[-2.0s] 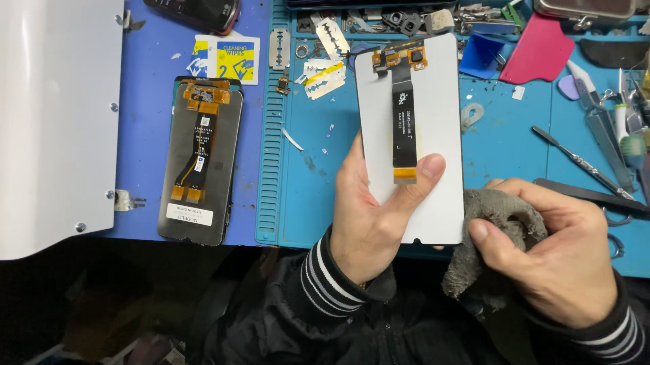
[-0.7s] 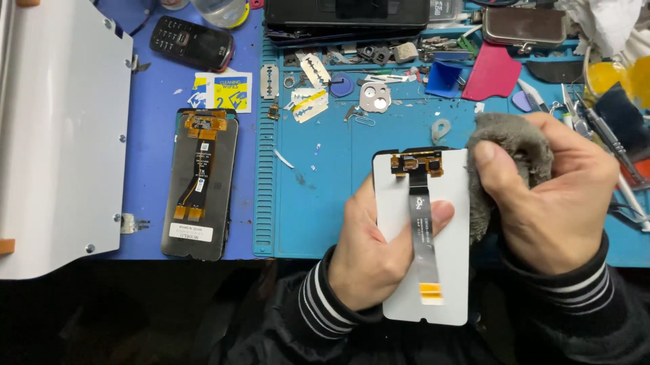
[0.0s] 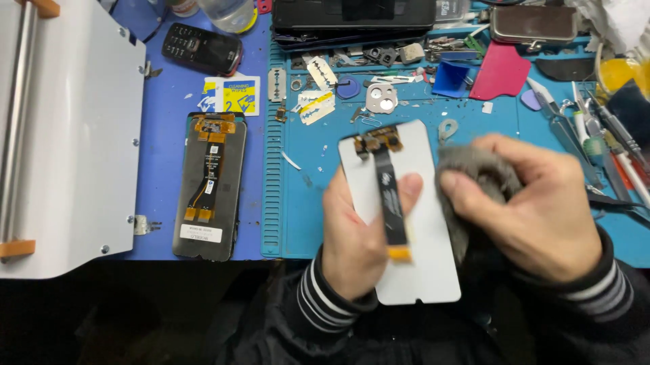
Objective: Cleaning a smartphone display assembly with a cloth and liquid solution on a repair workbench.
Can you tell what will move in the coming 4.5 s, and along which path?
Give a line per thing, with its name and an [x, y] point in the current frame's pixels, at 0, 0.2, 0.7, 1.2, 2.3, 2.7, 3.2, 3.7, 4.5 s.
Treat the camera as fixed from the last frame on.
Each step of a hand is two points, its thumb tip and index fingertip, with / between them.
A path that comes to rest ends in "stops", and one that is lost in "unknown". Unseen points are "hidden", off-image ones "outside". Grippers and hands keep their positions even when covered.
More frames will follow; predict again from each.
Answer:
white-backed phone display assembly with flex cable: [400, 214] [364, 188] [354, 177] [394, 211] [346, 169] [351, 181] [391, 214] [398, 218] [364, 186]
frayed grey cloth: [475, 193] [457, 233] [460, 225] [470, 178] [468, 229] [460, 233] [473, 193] [468, 171] [458, 223]
left hand: [413, 176]/[404, 146] [376, 152]/[373, 129] [366, 144]/[358, 120] [399, 170]/[384, 142] [344, 131]/[333, 104] [362, 148]/[354, 124] [411, 183]/[401, 149] [405, 180]/[403, 171] [384, 147]/[383, 154]
right hand: [448, 177]/[457, 180] [432, 222]/[446, 225] [430, 213]/[443, 220] [440, 175]/[448, 175] [440, 227]/[451, 231] [435, 220]/[449, 229] [449, 172]/[457, 173] [432, 183]/[437, 186] [428, 208]/[447, 217]

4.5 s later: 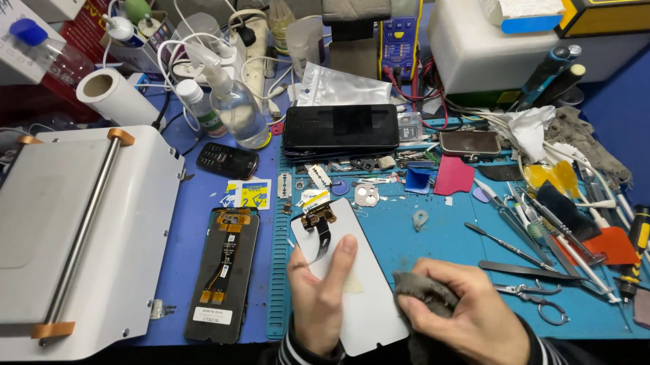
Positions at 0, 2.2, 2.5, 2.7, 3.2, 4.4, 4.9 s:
white-backed phone display assembly with flex cable: [348, 276] [347, 277] [348, 275] [350, 276] [344, 273] [379, 279] [384, 280]
frayed grey cloth: [425, 302] [447, 265] [447, 265] [447, 265] [447, 265] [434, 276] [439, 276]
left hand: [359, 245]/[360, 250] [345, 242]/[339, 225] [347, 241]/[341, 224] [349, 242]/[345, 226] [347, 246]/[341, 228] [385, 253]/[378, 233] [394, 256]/[384, 234]

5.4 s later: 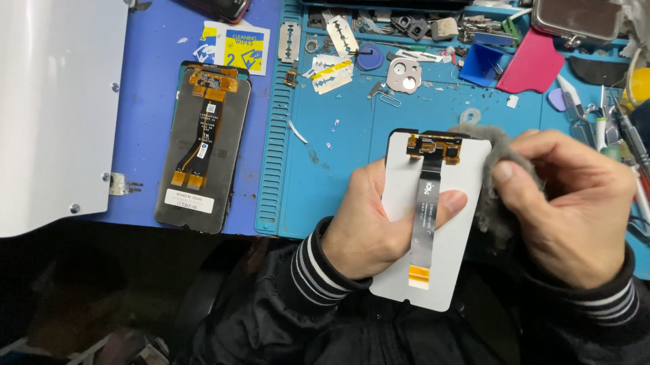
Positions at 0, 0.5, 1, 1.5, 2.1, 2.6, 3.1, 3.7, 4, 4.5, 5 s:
white-backed phone display assembly with flex cable: [429, 220] [407, 198] [405, 207] [409, 205] [377, 173] [402, 195] [360, 153] [357, 166] [356, 173] [364, 174] [367, 173]
frayed grey cloth: [496, 188] [487, 227] [480, 213] [476, 190] [471, 234] [479, 214] [464, 230] [460, 210] [454, 224] [457, 229] [461, 229]
left hand: [460, 199]/[462, 170] [434, 169]/[431, 161] [433, 169]/[426, 168] [428, 166]/[431, 148] [393, 136]/[390, 152] [414, 151]/[408, 169] [368, 110]/[365, 90] [361, 161]/[381, 92] [373, 175]/[361, 111] [378, 169]/[371, 109] [384, 167]/[371, 108]
right hand: [497, 164]/[503, 168] [465, 209]/[476, 218] [462, 181]/[472, 193] [460, 165]/[466, 173] [455, 213]/[464, 222] [463, 192]/[473, 201] [451, 215]/[464, 223] [473, 181]/[471, 195] [466, 196]/[469, 214] [471, 197]/[471, 207] [472, 195]/[472, 203]

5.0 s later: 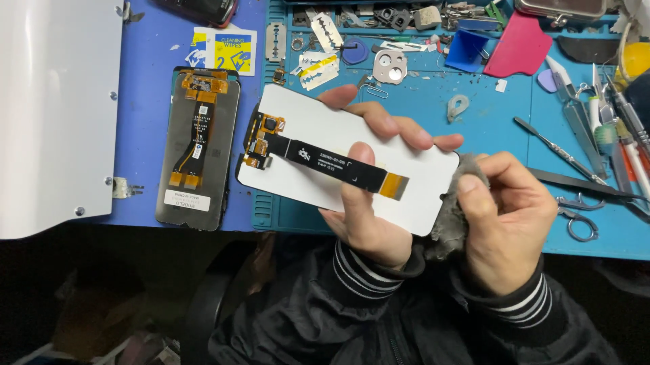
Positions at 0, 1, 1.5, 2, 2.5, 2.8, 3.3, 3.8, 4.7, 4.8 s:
white-backed phone display assembly with flex cable: [347, 160] [351, 153] [366, 139] [349, 165] [343, 152] [345, 150] [348, 149] [353, 153] [345, 151] [345, 150]
frayed grey cloth: [451, 213] [461, 230] [457, 230] [449, 233] [441, 233] [438, 234] [449, 223] [449, 224] [443, 227] [443, 226]
left hand: [360, 153]/[350, 96] [352, 135]/[352, 79] [373, 115]/[399, 75] [373, 158]/[365, 106] [355, 134]/[350, 90] [350, 129]/[346, 87] [349, 118]/[343, 85] [370, 128]/[355, 91] [359, 125]/[346, 90] [359, 124]/[348, 90]
right hand: [463, 179]/[464, 187] [463, 183]/[469, 192] [465, 178]/[459, 174] [462, 186]/[461, 193] [448, 191]/[450, 201] [440, 203]/[446, 216] [457, 186]/[452, 189] [455, 185]/[459, 188] [447, 188]/[448, 194] [446, 186]/[452, 194]

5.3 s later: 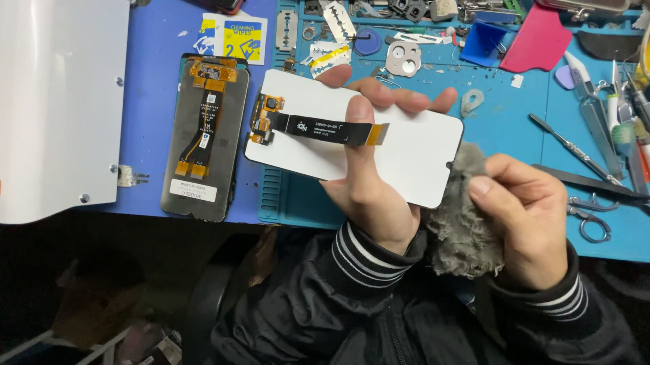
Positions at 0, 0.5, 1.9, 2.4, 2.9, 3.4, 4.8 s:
frayed grey cloth: [463, 221] [453, 230] [455, 228] [458, 220] [461, 234] [461, 236] [454, 231]
left hand: [357, 106]/[346, 73] [376, 111]/[357, 80] [373, 114]/[341, 79] [373, 113]/[344, 79] [383, 112]/[346, 76] [388, 111]/[353, 77] [384, 106]/[361, 79]
right hand: [473, 182]/[470, 189] [454, 192]/[458, 199] [459, 190]/[454, 195] [464, 178]/[461, 173] [464, 194]/[448, 199] [465, 186]/[455, 200] [451, 191]/[454, 208]

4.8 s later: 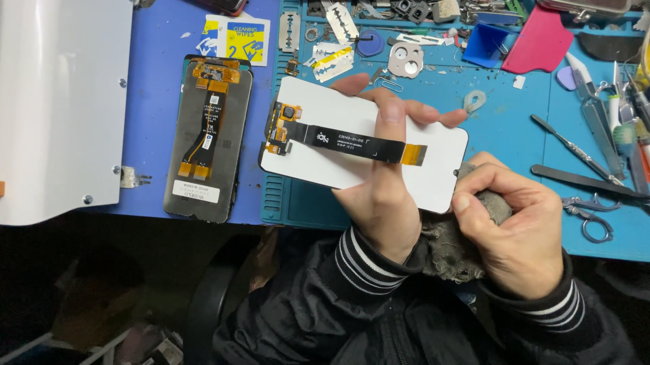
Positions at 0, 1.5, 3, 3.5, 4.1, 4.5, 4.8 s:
white-backed phone display assembly with flex cable: [363, 145] [351, 148] [374, 229] [473, 294] [349, 177] [347, 161] [348, 162]
frayed grey cloth: [457, 233] [454, 233] [479, 217] [471, 229] [462, 242] [453, 245] [458, 247]
left hand: [389, 108]/[365, 82] [382, 113]/[358, 86] [430, 173]/[393, 152] [497, 218]/[468, 219] [393, 158]/[348, 117] [373, 143]/[335, 107] [380, 146]/[339, 108]
right hand: [454, 193]/[457, 210] [452, 190]/[449, 199] [440, 185]/[453, 204] [483, 199]/[467, 203] [454, 194]/[444, 196] [451, 197]/[443, 196] [448, 198]/[447, 201]

